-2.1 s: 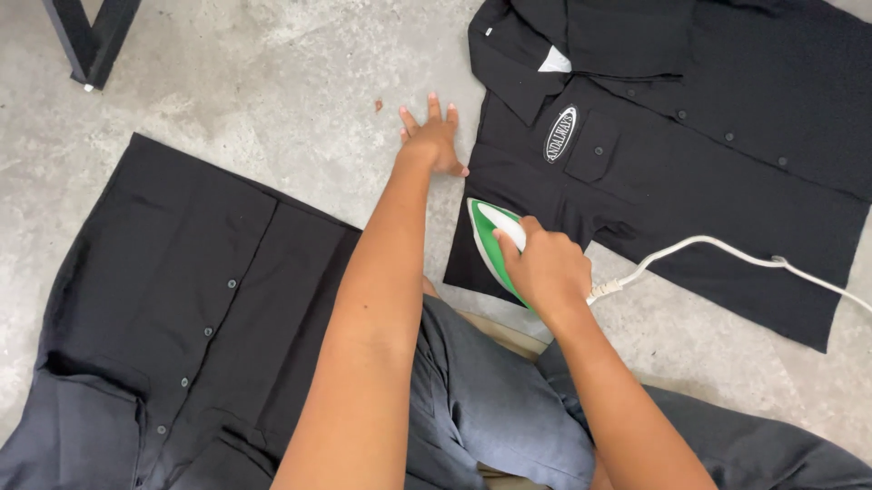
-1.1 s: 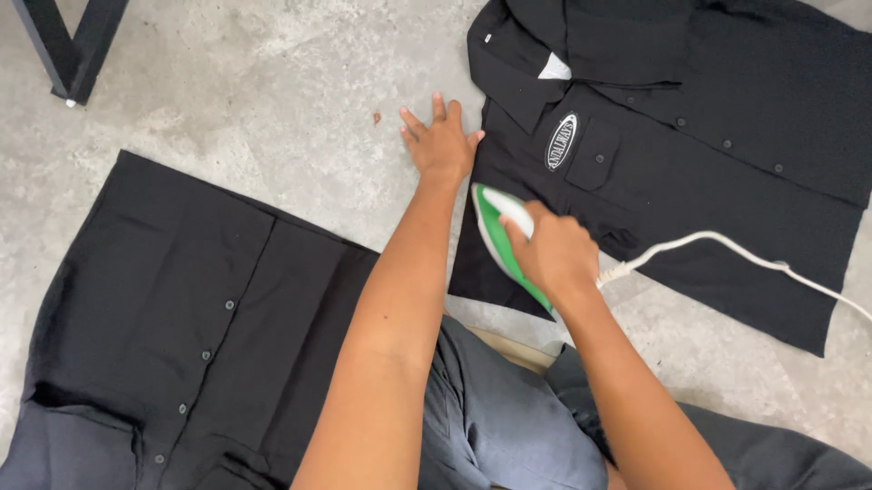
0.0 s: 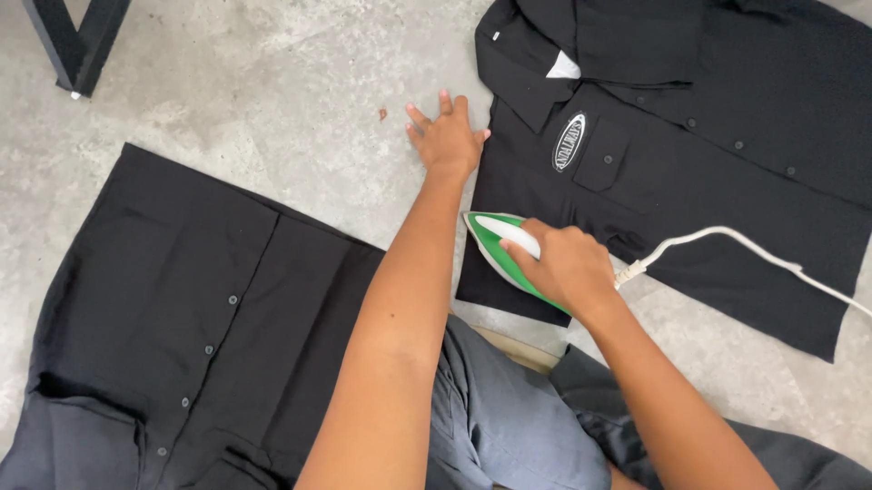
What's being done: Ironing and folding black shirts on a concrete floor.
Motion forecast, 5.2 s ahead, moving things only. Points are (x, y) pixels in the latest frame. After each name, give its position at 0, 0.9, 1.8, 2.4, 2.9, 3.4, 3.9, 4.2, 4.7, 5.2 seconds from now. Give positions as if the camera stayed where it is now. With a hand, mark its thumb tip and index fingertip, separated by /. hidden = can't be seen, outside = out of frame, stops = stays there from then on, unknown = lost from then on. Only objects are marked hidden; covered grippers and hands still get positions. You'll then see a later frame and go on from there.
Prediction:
green and white corded iron: (529, 257) (535, 281) (540, 291) (536, 285) (525, 283) (530, 282) (528, 295) (525, 287) (528, 276) (540, 249)
left hand: (480, 133)/(461, 110) (482, 131)/(462, 103) (478, 130)/(457, 104) (470, 194)/(490, 130) (465, 193)/(489, 129) (465, 193)/(489, 130) (466, 191)/(489, 128) (465, 193)/(489, 129) (464, 191)/(488, 128) (474, 195)/(482, 116)
right hand: (511, 247)/(522, 236) (520, 280)/(525, 259) (519, 295)/(530, 274) (518, 283)/(526, 267) (510, 282)/(520, 265) (512, 283)/(525, 265) (509, 299)/(519, 277) (508, 285)/(522, 268) (512, 266)/(532, 253) (529, 225)/(550, 224)

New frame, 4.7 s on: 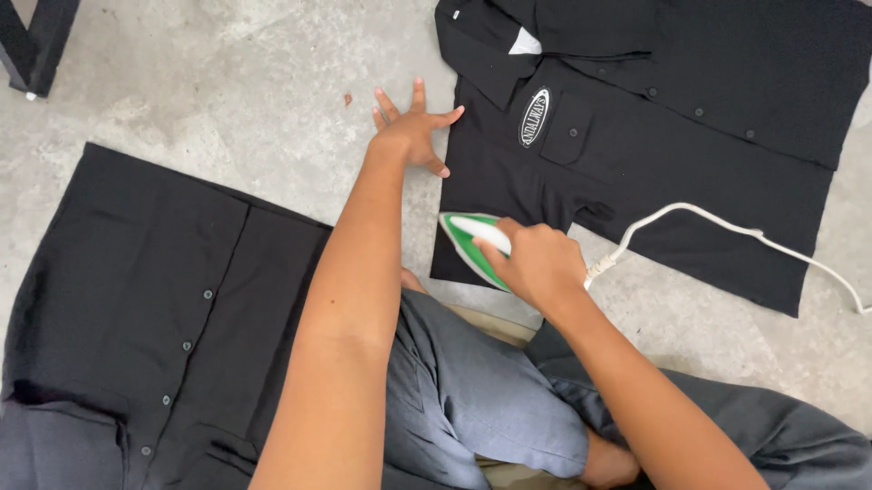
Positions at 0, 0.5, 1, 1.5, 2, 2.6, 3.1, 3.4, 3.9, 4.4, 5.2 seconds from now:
green and white corded iron: (500, 255) (511, 228) (550, 190) (536, 106) (525, 113) (523, 112) (534, 112) (530, 90) (543, 107) (528, 106) (587, 126)
left hand: (436, 176)/(457, 112) (446, 179)/(450, 99) (447, 177)/(431, 88) stops
right hand: (483, 245)/(504, 233) (498, 204)/(520, 203) (530, 170)/(549, 158) (514, 78)/(531, 72) (496, 91)/(511, 83) (496, 89)/(509, 83) (508, 86)/(524, 81) (509, 58)/(526, 52) (520, 88)/(534, 78) (504, 88)/(515, 76) (568, 111)/(579, 98)

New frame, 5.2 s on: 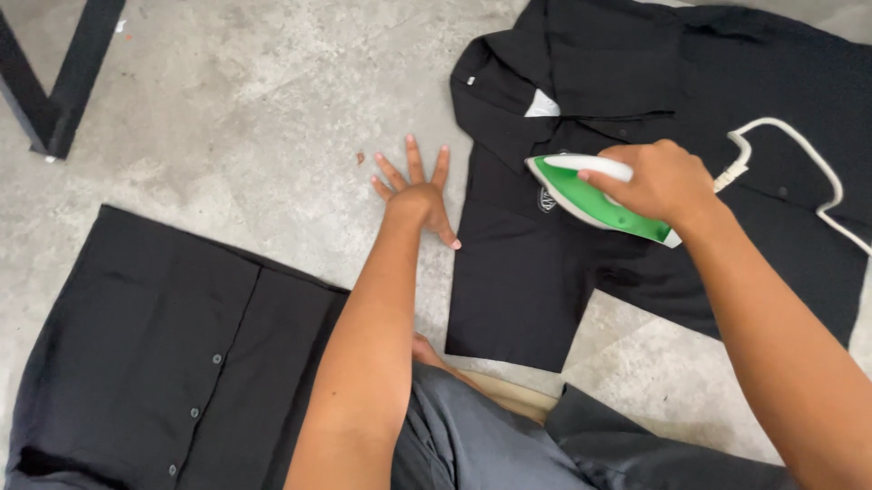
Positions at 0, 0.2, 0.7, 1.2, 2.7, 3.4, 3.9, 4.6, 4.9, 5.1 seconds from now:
green and white corded iron: (608, 196) (621, 212) (654, 199) (658, 192) (641, 191) (659, 208) (663, 225) (787, 286) (736, 287) (773, 259)
left hand: (456, 250)/(441, 150) (460, 247)/(445, 149) (455, 242)/(445, 146) (454, 241)/(444, 146) (514, 214)/(492, 145) (510, 218)/(492, 145) (509, 217)/(492, 142) (582, 286)/(592, 272) (560, 289)/(581, 281) (566, 287)/(575, 283)
right hand: (588, 182)/(598, 166) (600, 198)/(609, 183) (636, 175)/(646, 168) (643, 162)/(655, 161) (619, 169)/(628, 162) (648, 197)/(652, 182) (642, 223)/(648, 206) (766, 275)/(782, 256) (705, 275)/(707, 263) (761, 224)/(781, 227)

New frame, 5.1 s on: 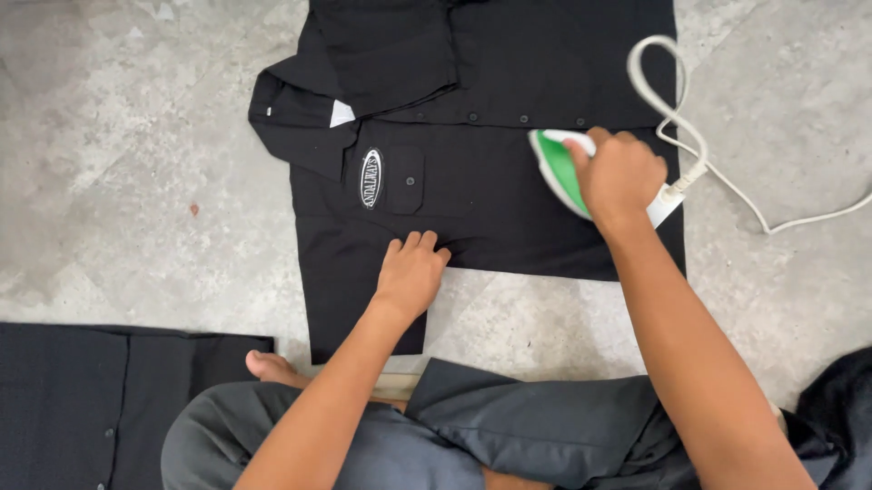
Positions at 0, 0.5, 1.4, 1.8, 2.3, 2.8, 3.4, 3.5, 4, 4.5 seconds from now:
green and white corded iron: (597, 177) (620, 175) (562, 214) (583, 218) (627, 228) (668, 234) (607, 210) (625, 201) (636, 207) (703, 203)
left hand: (428, 268)/(438, 260) (437, 276)/(433, 264) (430, 278)/(428, 263) (424, 272)/(415, 263) (423, 272)/(411, 262) (432, 270)/(418, 264) (432, 271)/(420, 266) (433, 272)/(422, 265) stops
right hand: (572, 150)/(592, 146) (598, 148)/(616, 150) (530, 220)/(536, 211) (552, 235)/(560, 221) (597, 236)/(613, 225) (638, 240)/(650, 230) (583, 182)/(599, 182) (609, 167)/(626, 166) (609, 180)/(625, 179) (701, 157)/(720, 166)

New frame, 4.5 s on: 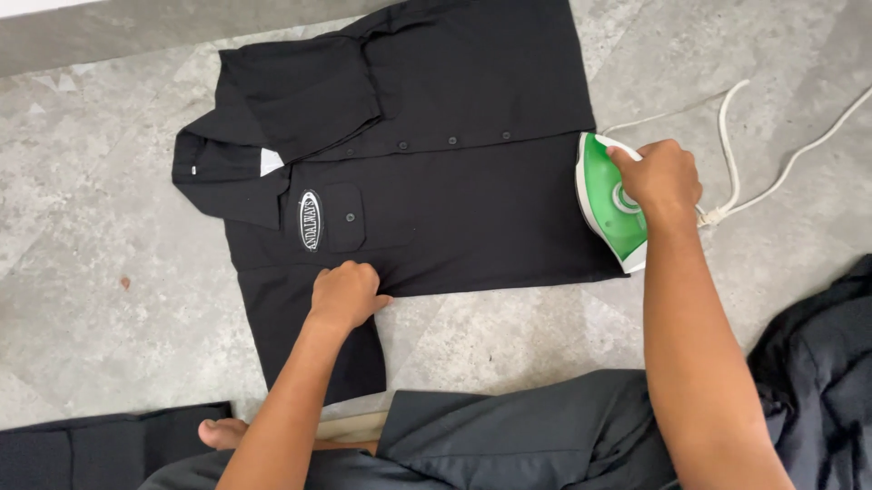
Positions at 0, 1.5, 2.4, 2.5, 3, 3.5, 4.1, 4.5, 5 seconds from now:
green and white corded iron: (623, 199) (704, 170) (721, 157) (727, 152) (739, 124) (724, 115) (723, 103) stops
left hand: (383, 301)/(370, 299) (672, 279)/(681, 227) (663, 243)/(679, 197) (665, 239)/(682, 192) (667, 214)/(695, 168) (679, 212)/(695, 161) (368, 308)/(358, 286) (329, 395)/(321, 357) (315, 373)/(321, 363)
right hand: (612, 157)/(632, 163) (816, 154)/(764, 181) (830, 159)/(766, 175) (832, 161)/(766, 173) (847, 131)/(770, 145) (815, 128)/(773, 133) (594, 208)/(606, 208) (490, 313)/(484, 292) (385, 384)/(365, 375)

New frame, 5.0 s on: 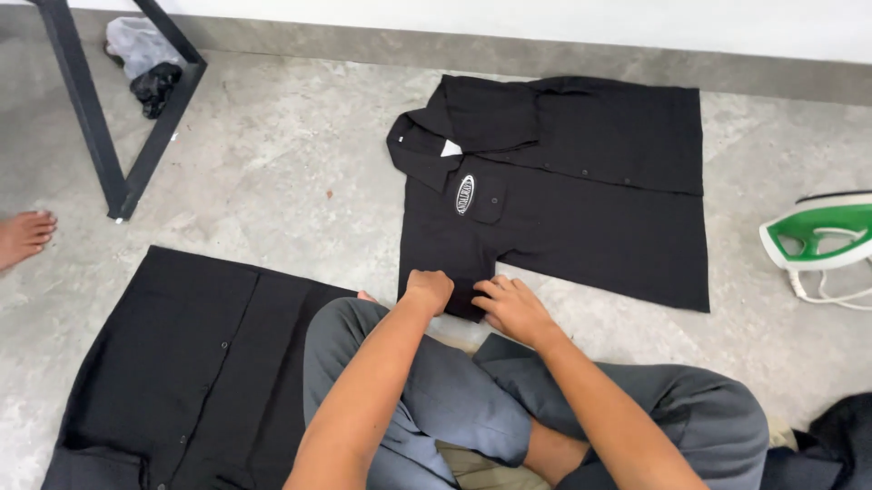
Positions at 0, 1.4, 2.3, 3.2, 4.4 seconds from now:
black button-up shirt with oval logo patch: (548, 180) (531, 182) (530, 178) (534, 187) (563, 161)
left hand: (430, 300)/(434, 298) (420, 223)/(411, 218) (422, 212)/(417, 206) (407, 234)/(398, 223) (409, 166)/(394, 186)
right hand: (490, 317)/(479, 304) (494, 231)/(494, 219) (506, 221)/(514, 199) (602, 288)/(605, 288) (702, 254)/(713, 268)

